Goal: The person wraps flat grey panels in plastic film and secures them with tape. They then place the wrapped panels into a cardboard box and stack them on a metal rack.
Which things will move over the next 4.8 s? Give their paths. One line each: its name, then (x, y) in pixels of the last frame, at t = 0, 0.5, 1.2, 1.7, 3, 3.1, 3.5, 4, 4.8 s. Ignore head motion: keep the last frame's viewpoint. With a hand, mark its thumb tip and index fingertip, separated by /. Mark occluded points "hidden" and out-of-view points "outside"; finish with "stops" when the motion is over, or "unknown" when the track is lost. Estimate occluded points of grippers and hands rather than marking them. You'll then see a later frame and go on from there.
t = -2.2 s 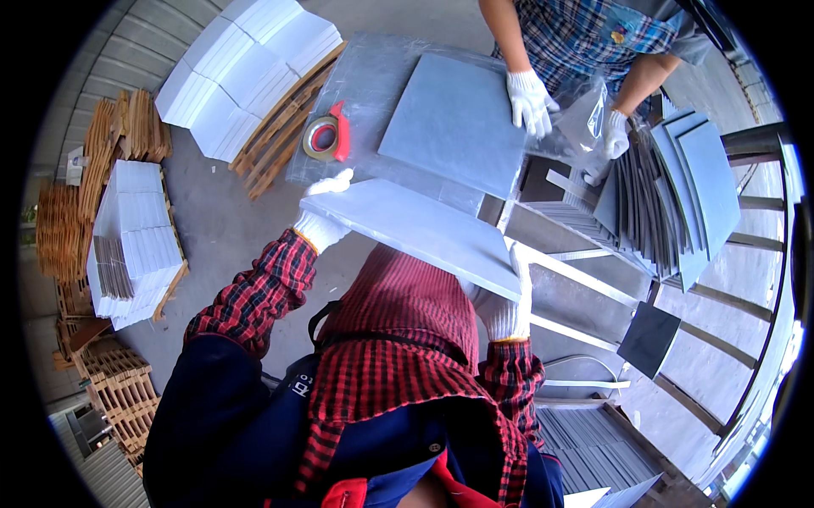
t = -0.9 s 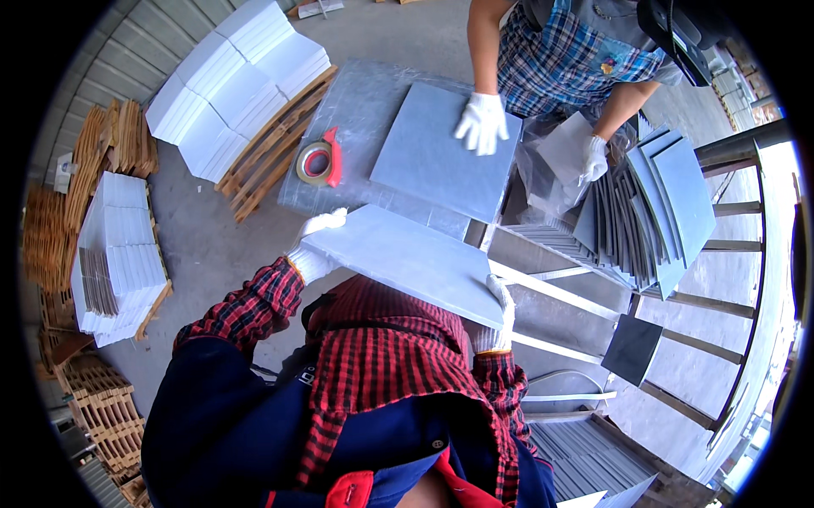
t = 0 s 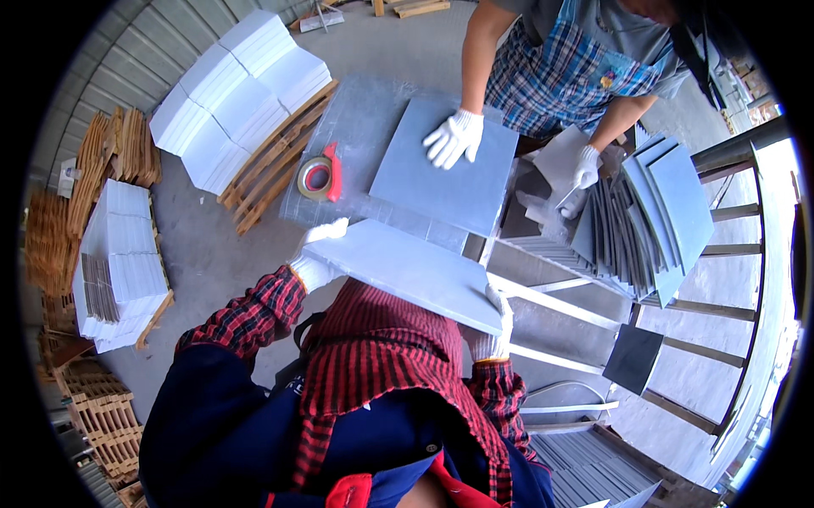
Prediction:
square grey panel: (407, 272) (407, 273) (407, 279) (406, 279) (413, 280) (411, 279) (417, 271) (444, 263) (445, 255)
left hand: (338, 229)/(349, 220) (339, 230)/(351, 222) (341, 238)/(348, 229) (341, 234)/(349, 222) (350, 281)/(369, 258) (348, 282)/(367, 259) (356, 277)/(372, 255) (371, 249)/(373, 229) (387, 249)/(378, 229)
right hand: (493, 291)/(479, 281) (492, 292)/(477, 282) (493, 298)/(481, 291) (494, 296)/(480, 289) (423, 242)/(421, 213) (427, 245)/(425, 214) (517, 303)/(528, 284) (484, 338)/(477, 341) (519, 265)/(492, 262)

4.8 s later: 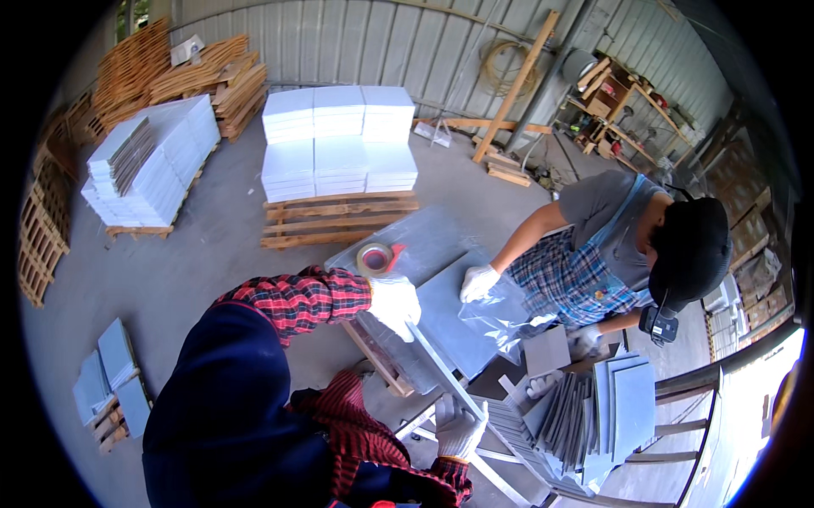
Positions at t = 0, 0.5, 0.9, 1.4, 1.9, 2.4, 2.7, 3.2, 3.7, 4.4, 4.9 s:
square grey panel: (441, 368) (450, 377) (450, 379) (447, 377) (439, 398) (448, 374) (444, 375) (428, 389) (451, 435) (421, 389) (472, 319)
left hand: (408, 339)/(408, 322) (402, 337)/(403, 321) (402, 337)/(403, 320) (399, 333)/(401, 315) (392, 315)/(395, 303) (413, 296)/(412, 288) (410, 297)/(409, 288) (377, 317)/(388, 310) (327, 365)/(362, 348) (350, 342)/(345, 346) (388, 297)/(384, 300)
right hand: (488, 403)/(467, 393) (482, 402)/(464, 396) (481, 403)/(464, 394) (479, 404)/(463, 392) (423, 395)/(412, 397) (448, 428)/(437, 417) (447, 424)/(433, 415) (471, 425)/(438, 392) (421, 426)/(414, 414) (406, 445)/(399, 438) (451, 401)/(442, 400)

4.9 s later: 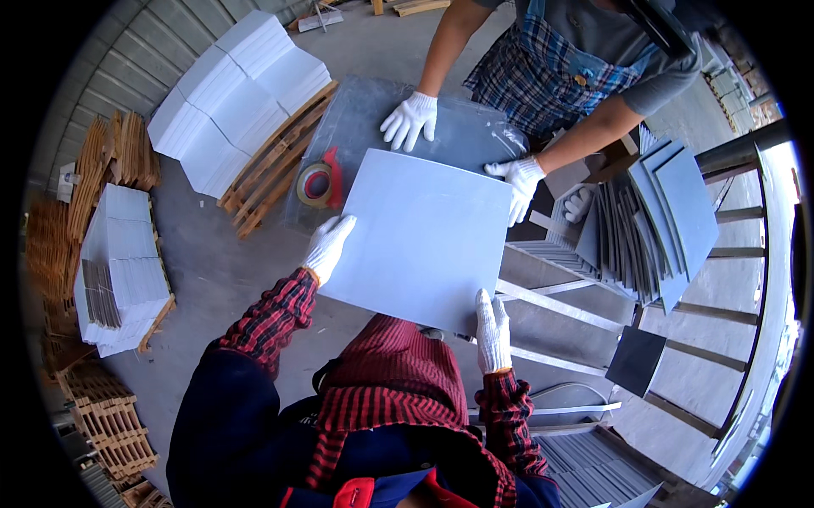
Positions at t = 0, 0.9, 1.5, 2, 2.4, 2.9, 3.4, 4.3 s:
square grey panel: (420, 239) (439, 176) (448, 159) (451, 162) (454, 165) (453, 165) (494, 159) (494, 159)
left hand: (351, 219)/(352, 221) (377, 179)/(376, 185) (394, 158)/(392, 165) (395, 168)/(378, 161) (402, 184)/(376, 176) (378, 180)/(366, 178) (652, 262)/(666, 249) (684, 265)/(693, 250)
right hand: (482, 295)/(474, 292) (486, 251)/(482, 256) (501, 221)/(495, 234) (496, 224)/(498, 237) (522, 225)/(544, 218) (467, 220)/(489, 227) (556, 358)/(551, 366) (615, 351)/(627, 348)

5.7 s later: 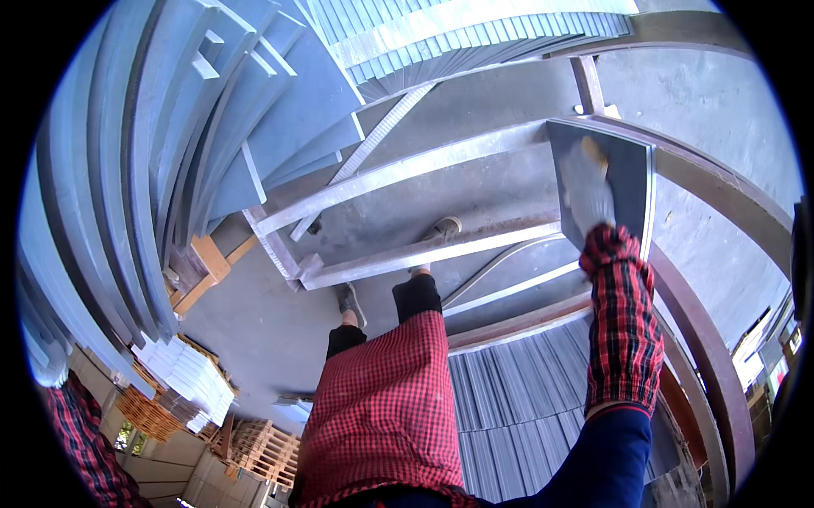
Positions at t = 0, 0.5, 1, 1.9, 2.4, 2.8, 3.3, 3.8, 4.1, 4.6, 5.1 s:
square grey panel: (603, 190) (612, 189) (595, 201) (601, 185) (600, 199) (567, 198) (508, 288) (303, 436) (221, 444) (195, 455) (155, 400)
right hand: (574, 187)/(571, 172) (553, 150)/(551, 131) (585, 278)/(584, 264) (609, 200)/(653, 185) (600, 222)/(645, 207) (565, 232)/(585, 223) (527, 314)/(530, 307) (345, 487)/(342, 476) (250, 483)/(255, 474) (266, 494)/(231, 484) (177, 414)/(189, 388)

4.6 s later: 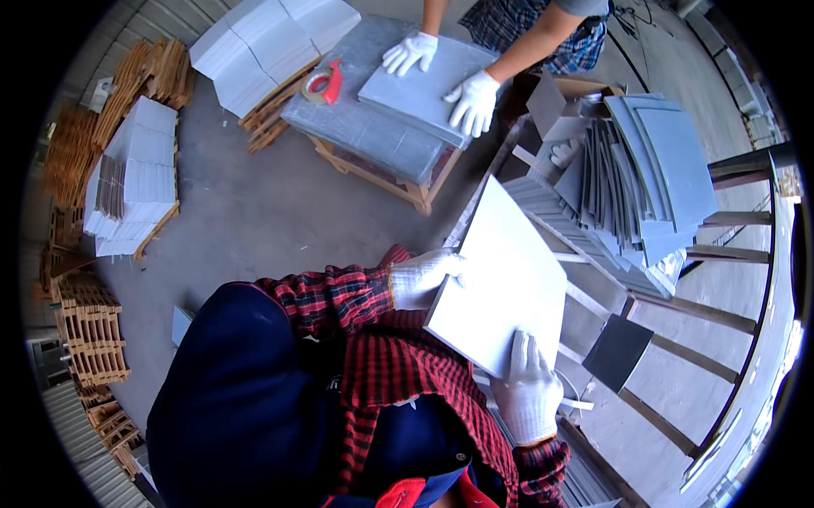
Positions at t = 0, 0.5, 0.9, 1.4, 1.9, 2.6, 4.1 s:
square grey panel: (501, 279) (442, 187) (405, 116) (432, 90) (441, 93) (447, 106) hidden
stack of grey panels in plastic film: (430, 91) (430, 91) (430, 91) (430, 91) (437, 98) (447, 106) (362, 9)
left hand: (468, 275)/(480, 275) (377, 183)/(391, 170) (348, 110)/(353, 112) (383, 73)/(388, 79) (398, 76)/(391, 73) (400, 103)/(381, 96) (339, 106)/(350, 96)
right hand: (505, 374)/(529, 333) (529, 244)/(515, 243) (481, 147)/(470, 153) (496, 125)/(490, 134) (495, 122)/(497, 136) (492, 139)/(487, 160) (346, 31)/(376, 22)

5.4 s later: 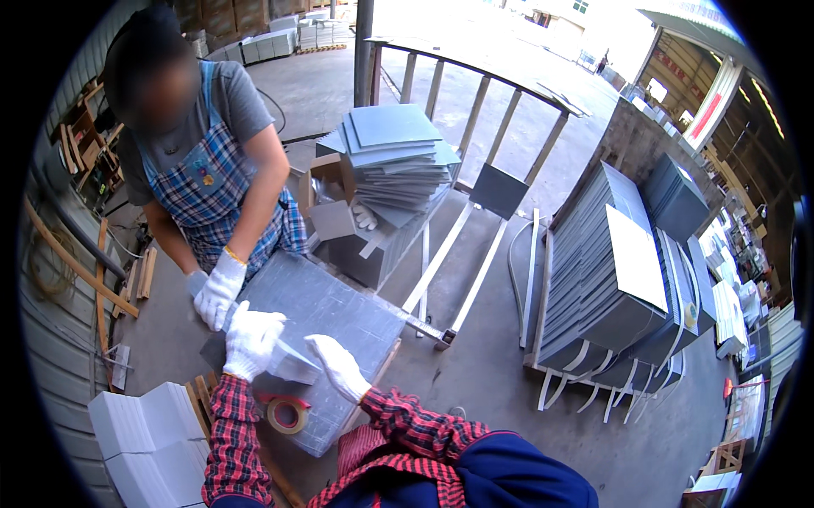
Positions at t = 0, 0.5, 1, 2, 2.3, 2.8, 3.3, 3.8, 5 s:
stack of grey panels in plastic film: (273, 356) (252, 342) (244, 335) stops
flat white cardboard box: (636, 258) (636, 258) (636, 258) (637, 257) (648, 243) (606, 226) (500, 380) (379, 378) (349, 352)
left hand: (280, 325)/(281, 320) (304, 336)/(283, 324) (516, 318)/(507, 317) (617, 268)/(602, 271) (637, 258)/(628, 257) (564, 248)/(553, 239) (460, 435)/(443, 425) (351, 453)/(317, 447) (322, 396)/(285, 378)
right hand: (317, 347)/(312, 341) (506, 348)/(500, 349) (560, 338)/(553, 340) (651, 303)/(660, 310) (658, 299)/(661, 306) (635, 240)/(630, 237) (558, 288)/(538, 265) (437, 247)/(417, 238) (361, 272)/(346, 265)

